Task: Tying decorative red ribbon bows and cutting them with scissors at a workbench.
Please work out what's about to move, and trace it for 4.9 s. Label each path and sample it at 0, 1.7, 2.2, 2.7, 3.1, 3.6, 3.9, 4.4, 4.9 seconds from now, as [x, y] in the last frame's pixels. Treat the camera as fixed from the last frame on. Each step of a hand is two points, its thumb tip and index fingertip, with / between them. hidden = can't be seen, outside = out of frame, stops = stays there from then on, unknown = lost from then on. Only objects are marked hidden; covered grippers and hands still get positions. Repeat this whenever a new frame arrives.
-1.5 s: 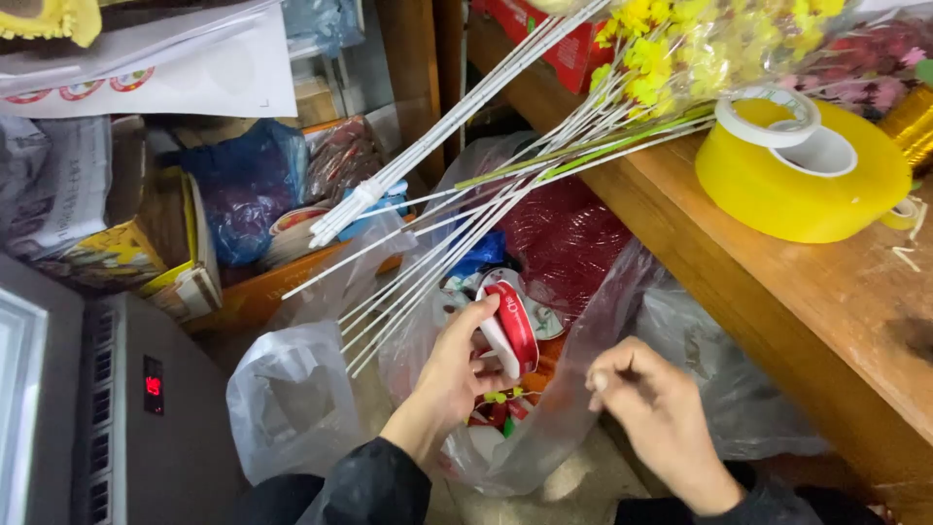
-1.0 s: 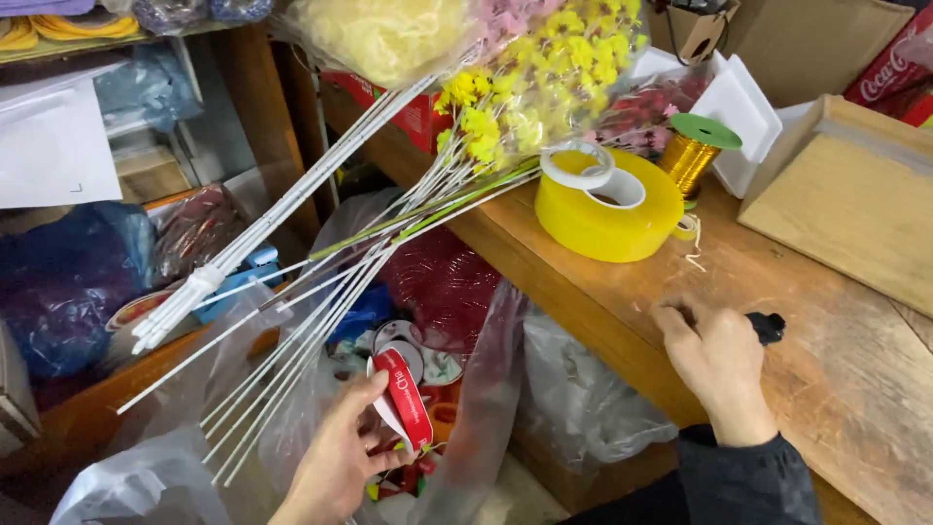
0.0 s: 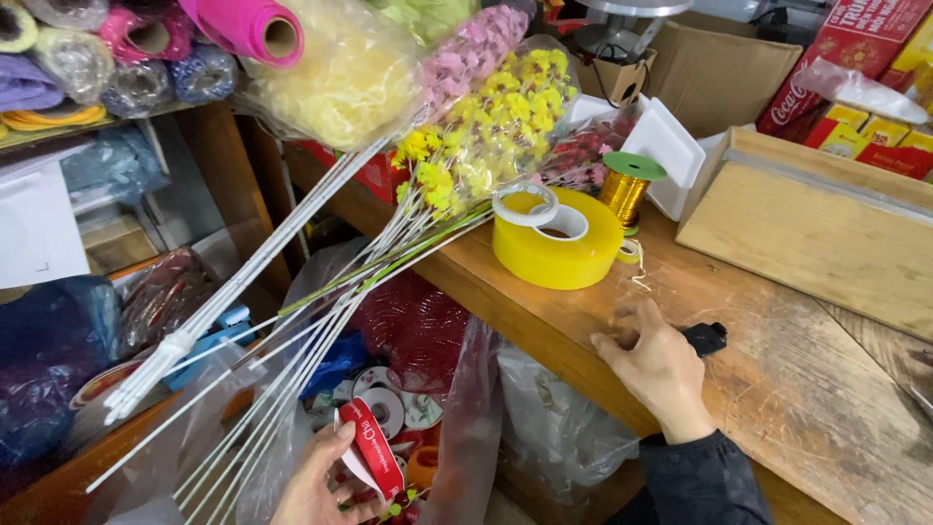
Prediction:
white spool of red ribbon: [369, 449] [299, 445] [283, 430] [259, 425] [243, 437] [249, 435] [227, 438] [260, 430] [340, 437]
tangle of red and gold ribbon scraps: [374, 511] [374, 511] [374, 511] [374, 511] [374, 511] [373, 517] [383, 476] [405, 479] [405, 479]
left hand: [345, 418]/[350, 435] [259, 430]/[297, 423] [237, 425]/[288, 409] [214, 418]/[259, 405] [191, 434]/[243, 412] [198, 434]/[250, 410] [175, 437]/[226, 410] [209, 425]/[248, 406] [324, 416]/[307, 413]
right hand: [597, 336]/[618, 319] [738, 416]/[740, 412] [376, 460]/[385, 457] [426, 471]/[414, 474] [432, 443]/[421, 393] [366, 483]/[349, 468] [417, 421]/[406, 417] [441, 429]/[450, 404] [413, 419]/[400, 407]

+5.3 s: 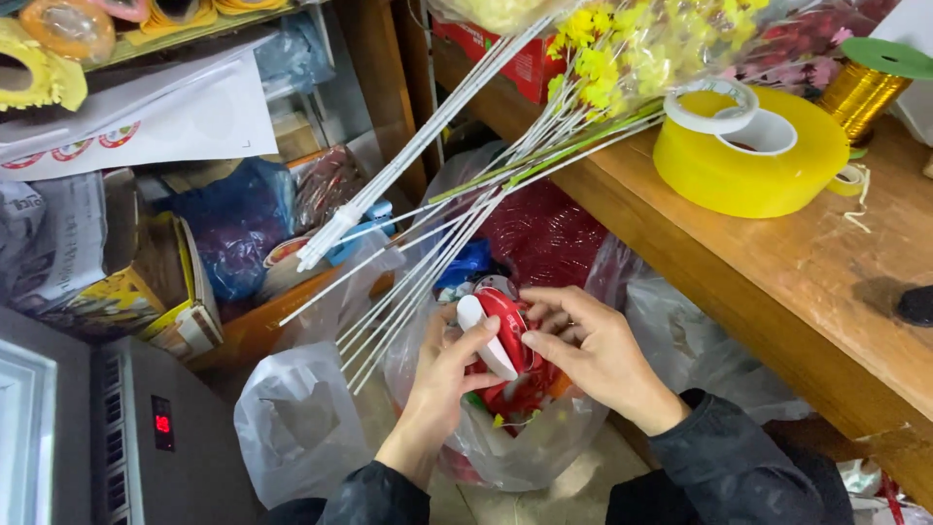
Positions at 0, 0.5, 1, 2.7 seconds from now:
white spool of red ribbon: [494, 332] [499, 354] hidden hidden
red printed ribbon strip: hidden [518, 308] [490, 321] [571, 235]
left hand: [499, 317]/[470, 303] [522, 395]/[481, 315] [504, 359]/[494, 356] [518, 254]/[531, 243]
right hand: [527, 342]/[519, 295] [531, 305]/[523, 303] [514, 307]/[500, 307] [870, 261]/[868, 246]

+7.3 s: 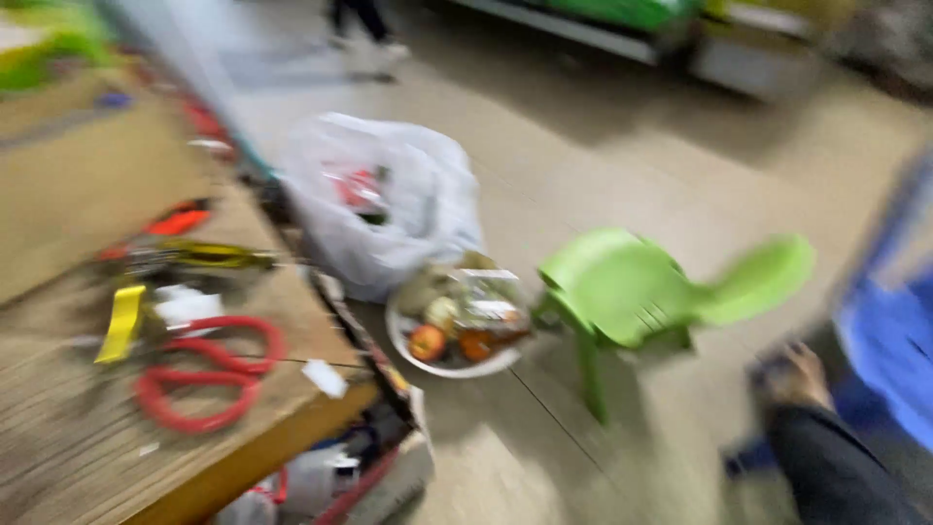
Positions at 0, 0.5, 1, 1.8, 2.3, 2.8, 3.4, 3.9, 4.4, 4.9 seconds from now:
right hand: [737, 347]/[743, 346] [521, 284]/[519, 279] outside outside outside outside outside outside outside outside

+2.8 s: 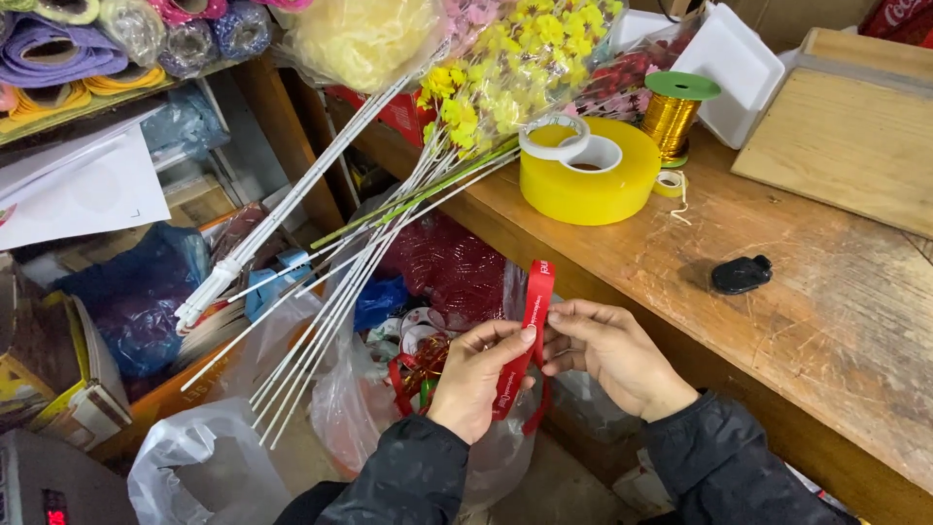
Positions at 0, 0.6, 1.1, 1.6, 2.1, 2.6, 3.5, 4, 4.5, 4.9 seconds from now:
red printed ribbon strip: [532, 330] [542, 335] [535, 335] [538, 336] [544, 336] [553, 331] [629, 302] [566, 340] [564, 341] [557, 338]
left hand: [531, 333]/[534, 334] [534, 342]/[528, 335] [543, 340]/[538, 313] [549, 347]/[547, 310] [551, 359]/[558, 315] [543, 353]/[535, 298] [489, 334]/[501, 323] [515, 323]/[505, 309] [541, 348]/[536, 302] [550, 350]/[542, 303]
right hand: [549, 318]/[535, 324] [543, 333]/[542, 336] [548, 330]/[545, 338] [543, 331]/[534, 332] [544, 331]/[537, 336] [560, 321]/[555, 331] [635, 278]/[624, 282] [565, 328]/[565, 340] [560, 330]/[561, 341] [551, 330]/[548, 339]

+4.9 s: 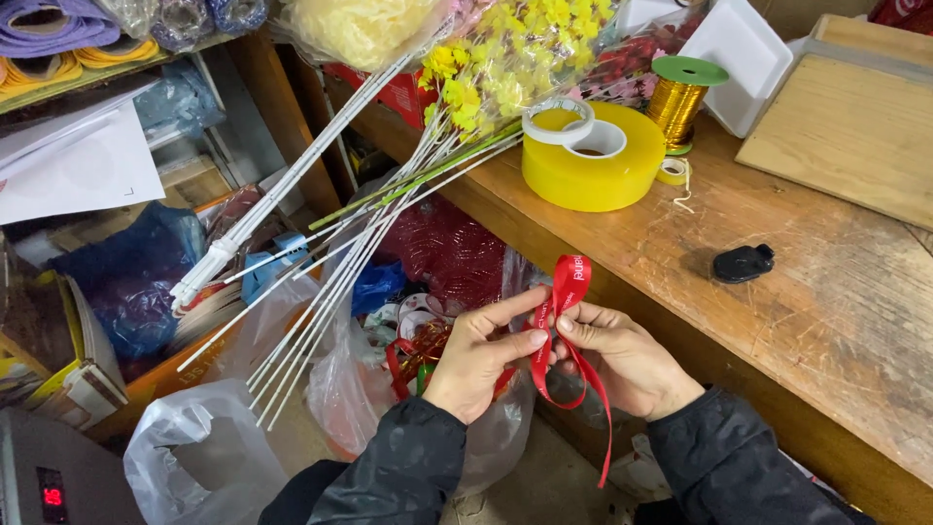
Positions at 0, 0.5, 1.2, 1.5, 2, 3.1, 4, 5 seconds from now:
red printed ribbon strip: [558, 325] [556, 324] [558, 322] [560, 323] [598, 384] [674, 320] [585, 332] [600, 336]
left hand: [551, 337]/[544, 290] [549, 335]/[542, 291] [555, 341]/[547, 287] [551, 341]/[543, 287] [546, 324]/[568, 309] [501, 326]/[513, 314] [562, 363]/[562, 301] [462, 338]/[485, 346]
right hand: [552, 317]/[548, 326] [549, 317]/[547, 327] [550, 314]/[546, 320] [548, 317]/[547, 309] [583, 379]/[571, 383] [652, 331]/[651, 320] [571, 333]/[563, 330] [635, 323]/[623, 321]

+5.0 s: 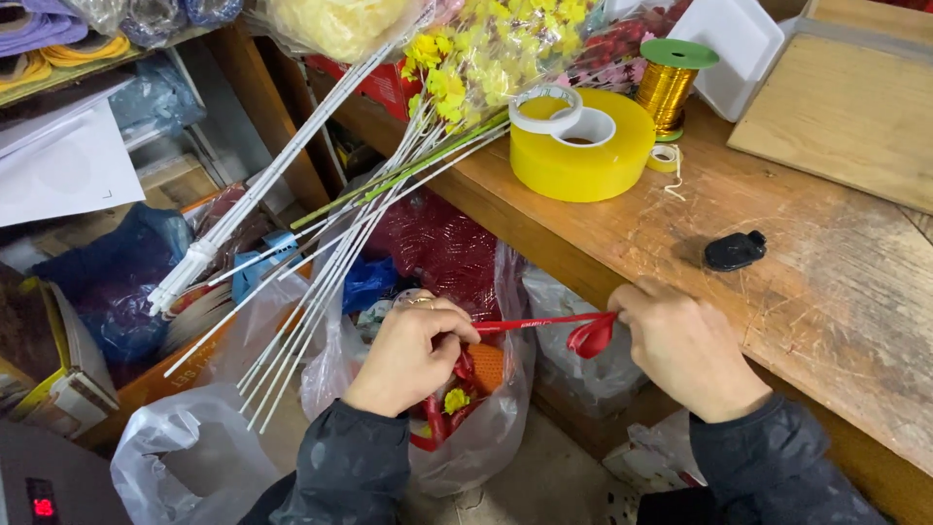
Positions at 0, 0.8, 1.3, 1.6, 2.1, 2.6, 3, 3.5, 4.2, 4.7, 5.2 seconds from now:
red printed ribbon strip: [592, 330] [598, 334] [575, 333] [573, 332] [569, 331] [568, 326] [564, 320] [643, 269] [645, 271] [608, 310] [579, 331]
left hand: [452, 336]/[476, 344] [516, 366]/[529, 314] [542, 364]/[546, 303] [544, 360]/[548, 300] [544, 354]/[552, 299] [542, 348]/[548, 299] [534, 347]/[552, 298] [543, 323]/[587, 354] [473, 300]/[483, 307] [497, 294]/[481, 293] [539, 340]/[534, 298]
right hand: [628, 315]/[615, 313] [582, 346]/[580, 336] [562, 341]/[559, 347] [562, 341]/[560, 341] [562, 341]/[551, 332] [558, 335]/[547, 322] [552, 335]/[545, 308] [635, 265]/[637, 261] [640, 264]/[641, 249] [593, 307]/[591, 294] [563, 333]/[558, 317]

